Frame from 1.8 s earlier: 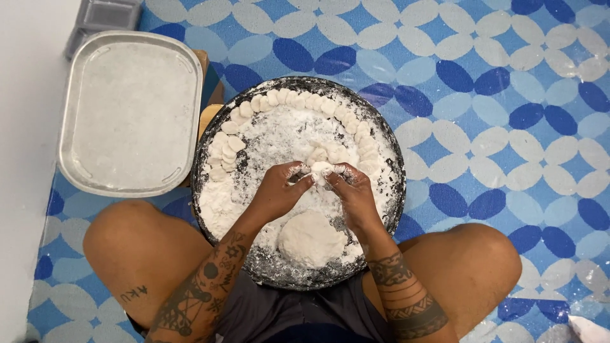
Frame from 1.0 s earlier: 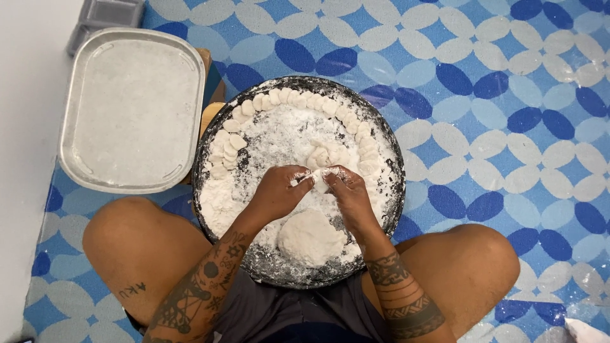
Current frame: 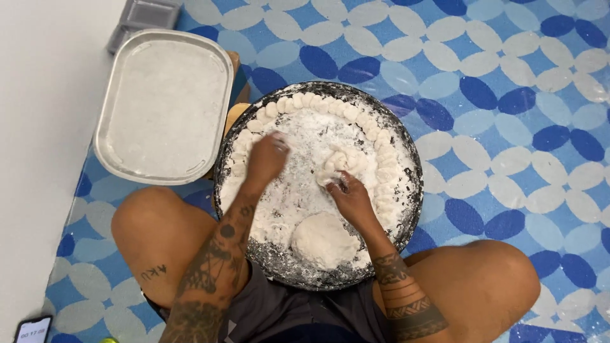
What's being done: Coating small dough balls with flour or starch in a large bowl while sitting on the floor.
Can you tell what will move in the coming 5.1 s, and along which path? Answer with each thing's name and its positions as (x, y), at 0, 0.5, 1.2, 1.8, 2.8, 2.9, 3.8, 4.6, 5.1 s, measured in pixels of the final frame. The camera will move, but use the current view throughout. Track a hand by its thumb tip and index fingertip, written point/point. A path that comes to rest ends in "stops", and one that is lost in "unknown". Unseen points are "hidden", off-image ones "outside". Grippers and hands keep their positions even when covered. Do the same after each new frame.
small white dough piece: (281, 141) (272, 140) (259, 138) stops
small white dough piece: hidden hidden (336, 169) (330, 175) (303, 158) (303, 158) (336, 170) stops
left hand: (290, 153)/(288, 146) (283, 150)/(271, 136) (328, 176)/(322, 158) (317, 179)/(321, 170) (300, 161)/(298, 146) (296, 162)/(294, 147) (323, 184)/(326, 168) (330, 178)/(322, 175) (335, 195)/(327, 168)
right hand: (323, 190)/(330, 177) (318, 197)/(329, 174) (345, 183)/(338, 176) (339, 181)/(334, 182) (339, 177)/(356, 149) (346, 175)/(357, 153) (351, 174)/(354, 167) (346, 178)/(342, 173) (330, 172)/(332, 167)

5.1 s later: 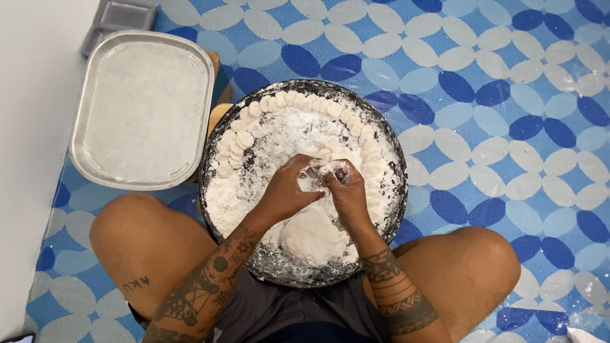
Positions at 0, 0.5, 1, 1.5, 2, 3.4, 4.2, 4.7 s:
left hand: (323, 193)/(313, 166) (309, 172)/(310, 166) (306, 170)/(302, 171) (309, 174)/(307, 179) (310, 172)/(311, 170) (324, 202)/(318, 161) (301, 173)/(303, 176) (299, 169)/(309, 167)
right hand: (317, 170)/(319, 165) (327, 174)/(324, 166) (325, 178)/(323, 177) (319, 181)/(321, 179) (334, 177)/(337, 162) (343, 168)/(342, 163) (331, 175)/(337, 161) (327, 181)/(325, 174)

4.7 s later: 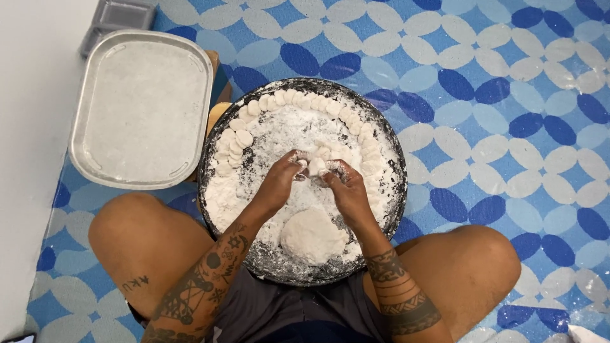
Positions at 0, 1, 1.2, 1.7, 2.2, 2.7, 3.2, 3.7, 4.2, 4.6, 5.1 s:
left hand: (297, 166)/(308, 164) (316, 185)/(291, 162) (314, 184)/(293, 147) (308, 171)/(309, 162) (306, 169)/(306, 164) (307, 171)/(307, 163) (301, 168)/(300, 162) (318, 176)/(297, 154) (298, 171)/(305, 168) (303, 168)/(305, 164) (306, 169)/(304, 163)
right hand: (325, 178)/(323, 171) (320, 184)/(319, 173) (324, 183)/(323, 174) (326, 174)/(328, 160) (322, 173)/(326, 157) (323, 171)/(324, 162) (340, 174)/(335, 170) (327, 174)/(327, 167) (319, 182)/(328, 155) (315, 182)/(322, 157) (317, 181)/(322, 154)

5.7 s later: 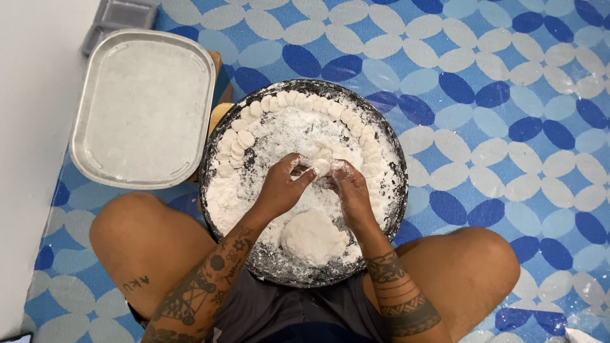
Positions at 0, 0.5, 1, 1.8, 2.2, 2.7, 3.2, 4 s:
small white dough piece: (322, 167) (323, 168) (325, 170) (321, 171) (312, 167) (244, 172) hidden hidden
left hand: (307, 172)/(303, 166) (313, 173)/(308, 165) (318, 177)/(304, 163) (308, 177)/(296, 150) (301, 173)/(303, 163) (251, 174)/(243, 161) (251, 209)/(248, 200) (260, 217)/(248, 206)
right hand: (344, 176)/(338, 170) (336, 173)/(331, 168) (336, 174)/(343, 158) (341, 179)/(340, 173) (333, 171)/(333, 159) (314, 184)/(314, 172) (301, 191)/(302, 179) (296, 197)/(297, 186)

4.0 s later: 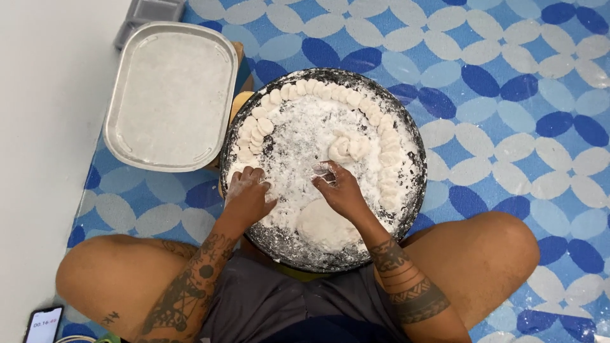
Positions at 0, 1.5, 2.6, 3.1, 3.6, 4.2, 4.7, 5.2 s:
small white dough piece: hidden hidden (349, 150) (343, 150) (340, 148) (343, 149) (341, 151) (339, 159)
left hand: (276, 203)/(265, 191) (278, 195)/(276, 181) (329, 153)/(333, 155) (327, 161)/(325, 150) (318, 156)/(321, 148) (326, 156)/(325, 151) (321, 160)/(320, 150) (324, 162)/(325, 163)
right hand: (312, 181)/(313, 171) (313, 188)/(313, 175) (352, 165)/(349, 156) (344, 166)/(350, 147) (344, 164)/(353, 143) (345, 160)/(341, 152) (356, 167)/(353, 158) (338, 174)/(337, 157)

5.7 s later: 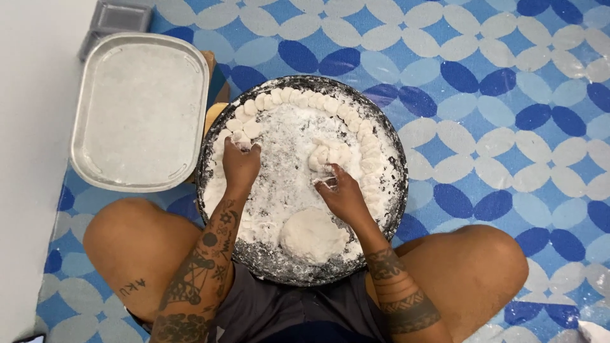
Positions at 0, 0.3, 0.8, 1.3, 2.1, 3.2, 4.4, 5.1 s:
small white dough piece: hidden hidden hidden (341, 161) (326, 162) (295, 157) (306, 163) (311, 166)
left hand: (257, 149)/(232, 141) (260, 145)/(251, 130) (251, 140)/(250, 136) (242, 146)/(244, 139) (317, 177)/(317, 159) (293, 172)/(290, 147) (301, 165)/(298, 158) (301, 177)/(295, 149)
right hand: (320, 187)/(325, 170) (317, 190)/(329, 170) (327, 174)/(339, 155) (335, 169)/(339, 160) (336, 168)/(336, 156) (320, 174)/(327, 149) (320, 172)/(320, 157) (315, 172)/(318, 156)

